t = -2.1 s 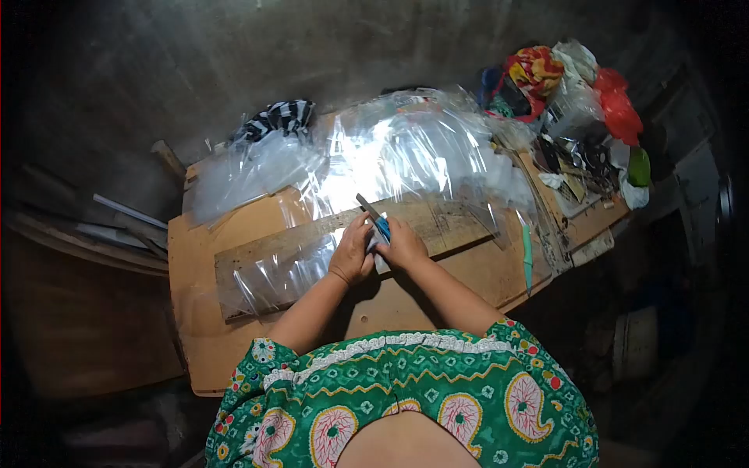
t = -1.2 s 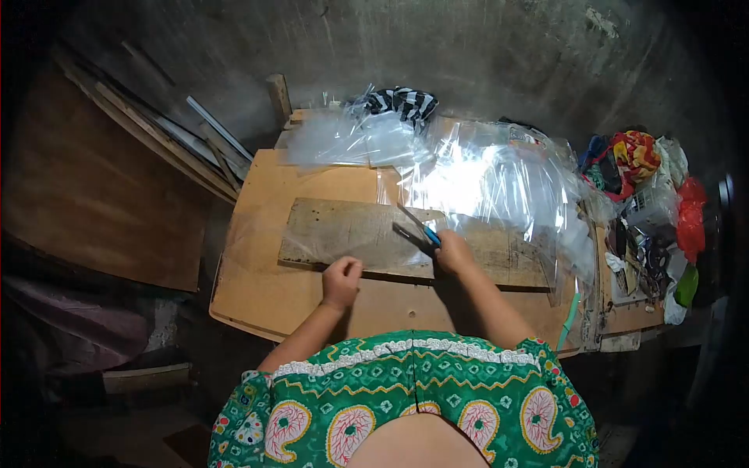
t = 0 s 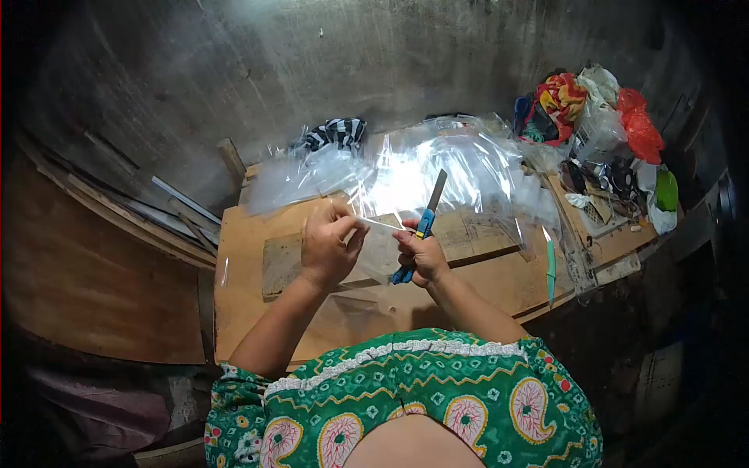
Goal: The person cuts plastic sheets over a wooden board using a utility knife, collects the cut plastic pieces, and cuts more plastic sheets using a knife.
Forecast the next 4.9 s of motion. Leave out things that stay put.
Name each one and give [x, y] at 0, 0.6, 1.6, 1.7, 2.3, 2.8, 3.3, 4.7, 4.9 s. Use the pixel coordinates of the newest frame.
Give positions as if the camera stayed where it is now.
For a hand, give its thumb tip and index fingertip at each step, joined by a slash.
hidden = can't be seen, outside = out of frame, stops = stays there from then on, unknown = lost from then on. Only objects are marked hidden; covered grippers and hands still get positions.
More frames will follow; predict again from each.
blue utility knife: [425, 223] [390, 212] [429, 114] [442, 125] [462, 186] [431, 238] [426, 265] [433, 290] [442, 289]
long clear plastic sheet: [365, 260] [366, 257] [388, 203] [395, 209] [397, 243] [372, 263] [359, 273] [335, 279] [333, 281]
left hand: [358, 230]/[356, 223] [363, 223]/[360, 220] [371, 244]/[368, 246] [368, 245]/[367, 246] [364, 261]/[361, 265] [343, 270]/[333, 262] [329, 269]/[322, 264] [416, 281]/[425, 259] [416, 282]/[424, 259]
right hand: [396, 235]/[403, 224] [380, 222]/[382, 213] [427, 127]/[432, 127] [436, 137]/[440, 136] [454, 199]/[455, 200] [437, 253]/[440, 243] [437, 279]/[430, 256] [436, 303]/[439, 291] [445, 301]/[448, 290]

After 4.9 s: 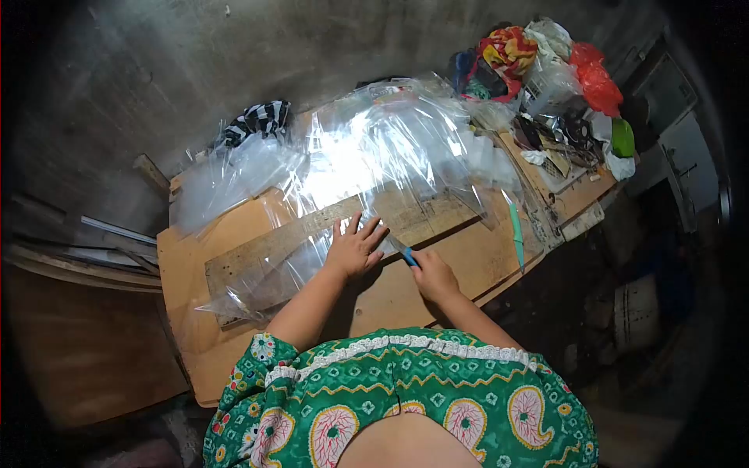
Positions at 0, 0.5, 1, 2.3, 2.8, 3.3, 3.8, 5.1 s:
blue utility knife: [407, 255] [362, 220] [412, 108] [369, 201] [375, 194] [333, 195] [368, 101] [410, 185]
long clear plastic sheet: [295, 269] [278, 279] [269, 283] [314, 268] [314, 258] [307, 263] [325, 193] [334, 248]
clear plastic piece: hidden [362, 244] [392, 148] hidden hidden hidden hidden hidden
left hand: [379, 252]/[383, 226] [362, 246]/[352, 212] [304, 275]/[281, 257] [310, 235]/[338, 230] [306, 227]/[303, 224] [312, 231]/[304, 218] [308, 236]/[303, 235] [304, 257]/[302, 267]
right hand: [413, 266]/[414, 254] [368, 235]/[374, 218] [401, 119]/[414, 104] [347, 219]/[344, 203] [349, 216]/[354, 200] [325, 209]/[329, 202] [353, 124]/[366, 121] [399, 204]/[403, 206]

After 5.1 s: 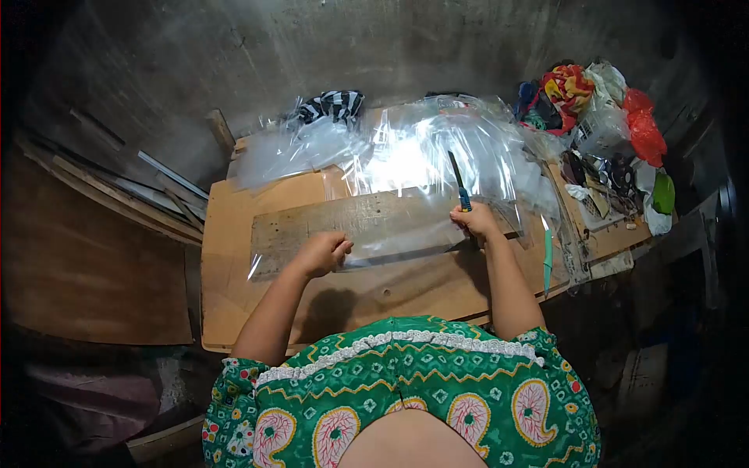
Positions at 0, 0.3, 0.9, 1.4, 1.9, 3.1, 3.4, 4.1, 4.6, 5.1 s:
blue utility knife: [463, 198] [438, 213] [431, 240] [422, 228] [459, 295] [449, 287] [438, 267] [411, 225] [509, 149] [392, 228]
long clear plastic sheet: [380, 242] [368, 246] [360, 246] [330, 260] [337, 256] [337, 254] [337, 254] [319, 257] [333, 259] [316, 266]
clear plastic piece: hidden hidden hidden hidden hidden hidden hidden [407, 247] [476, 170] hidden
left hand: [350, 244]/[345, 254] [337, 235]/[332, 235] [334, 234]/[326, 232] [426, 263]/[430, 241] [417, 255]/[428, 238] [418, 255]/[428, 236] [418, 256]/[428, 235] [406, 248]/[405, 220] [350, 269]/[332, 243] [355, 321]/[324, 270]
right hand: [450, 214]/[453, 217] [433, 227]/[439, 223] [440, 253]/[433, 233] [435, 255]/[425, 213] [459, 309]/[466, 287] [454, 303]/[456, 287] [443, 281]/[444, 269] [412, 242]/[423, 229] [496, 153]/[504, 154] [392, 246]/[403, 231]

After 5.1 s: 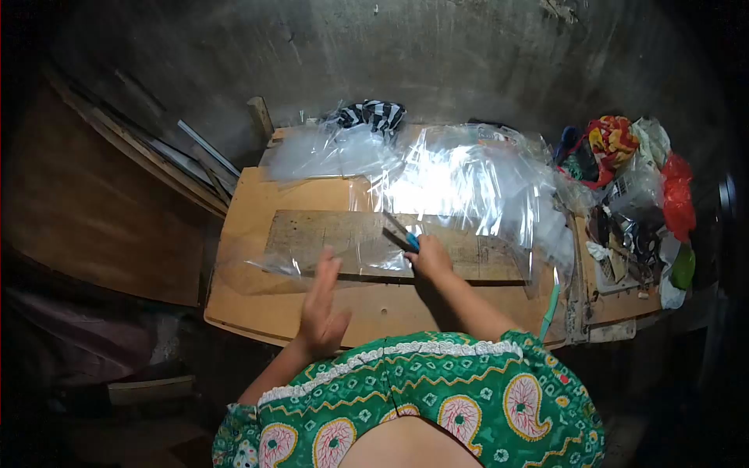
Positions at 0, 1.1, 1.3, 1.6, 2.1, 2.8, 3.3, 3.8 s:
blue utility knife: [411, 239] [467, 217] [467, 233] [484, 267] [414, 253] [412, 248] [360, 253] [339, 223]
long clear plastic sheet: [334, 256] [353, 237] [356, 246] [357, 263] [340, 280] [341, 282] [335, 293] [323, 267]
left hand: [350, 310]/[336, 261] [288, 384]/[304, 378] [260, 371]/[279, 380] [276, 244]/[310, 233] [331, 272]/[365, 257] [331, 261]/[326, 261] [335, 264]/[331, 261] [329, 261]/[301, 239]
right hand: [407, 255]/[421, 244] [453, 220]/[455, 222] [449, 233]/[452, 234] [461, 268]/[461, 265] [393, 262]/[396, 251] [376, 258]/[385, 249] [357, 261]/[360, 249] [348, 231]/[345, 218]

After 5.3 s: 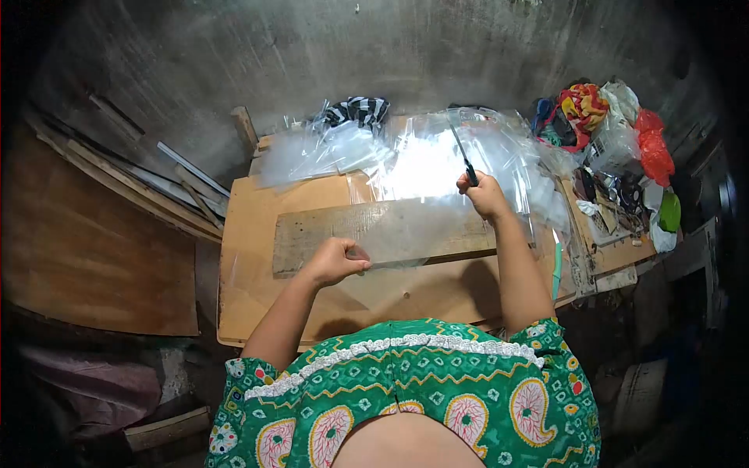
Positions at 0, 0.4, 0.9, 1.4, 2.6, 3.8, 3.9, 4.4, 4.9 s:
blue utility knife: [470, 174] [461, 203] [441, 224] [439, 248] [467, 289] [451, 222] [433, 221] [491, 170] [398, 225]
long clear plastic sheet: [404, 234] [393, 239] [375, 249] [373, 250] [361, 244] [352, 242] [352, 240] [352, 242] [319, 254]
clear plastic piece: hidden hidden hidden hidden hidden hidden [424, 242] [462, 195] hidden
left hand: [367, 266]/[366, 261] [353, 261]/[352, 256] [347, 251]/[342, 248] [339, 254]/[336, 246] [423, 251]/[433, 236] [421, 254]/[426, 225] [419, 252]/[423, 220] [364, 257]/[354, 229] [365, 265]/[355, 243]
right hand: [461, 186]/[459, 186] [453, 217]/[455, 216] [445, 237]/[447, 232] [450, 257]/[443, 243] [468, 301]/[472, 283] [450, 236]/[454, 226] [434, 234]/[441, 221] [490, 175]/[491, 174] [396, 237]/[407, 231]

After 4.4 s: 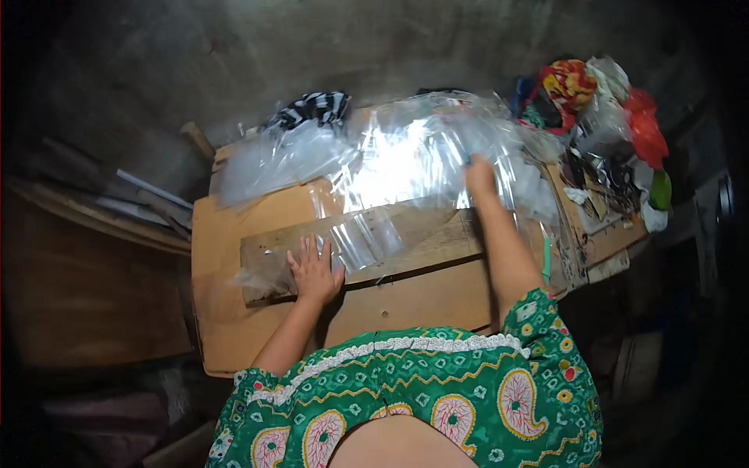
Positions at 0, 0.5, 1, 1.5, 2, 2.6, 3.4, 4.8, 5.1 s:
blue utility knife: [470, 160] [372, 229] [435, 275] [417, 233] [432, 237] [387, 245] [462, 164] [464, 214] [445, 213]
long clear plastic sheet: [325, 254] [293, 271] [329, 242] [339, 281] [342, 270] [334, 277] [367, 256] [378, 274] [361, 272]
left hand: [339, 268]/[325, 240] [340, 280]/[327, 257] [240, 194]/[277, 188] [352, 239]/[380, 247] [347, 264]/[342, 263] [363, 259]/[359, 258] [334, 278]/[334, 277] [343, 283]/[340, 289] [328, 266]/[322, 274]
right hand: [470, 166]/[471, 164] [372, 243]/[383, 234] [429, 270]/[424, 267] [390, 252]/[393, 233] [394, 254]/[404, 234] [384, 256]/[387, 242] [444, 183]/[445, 183] [449, 227]/[453, 230] [432, 231]/[437, 228]

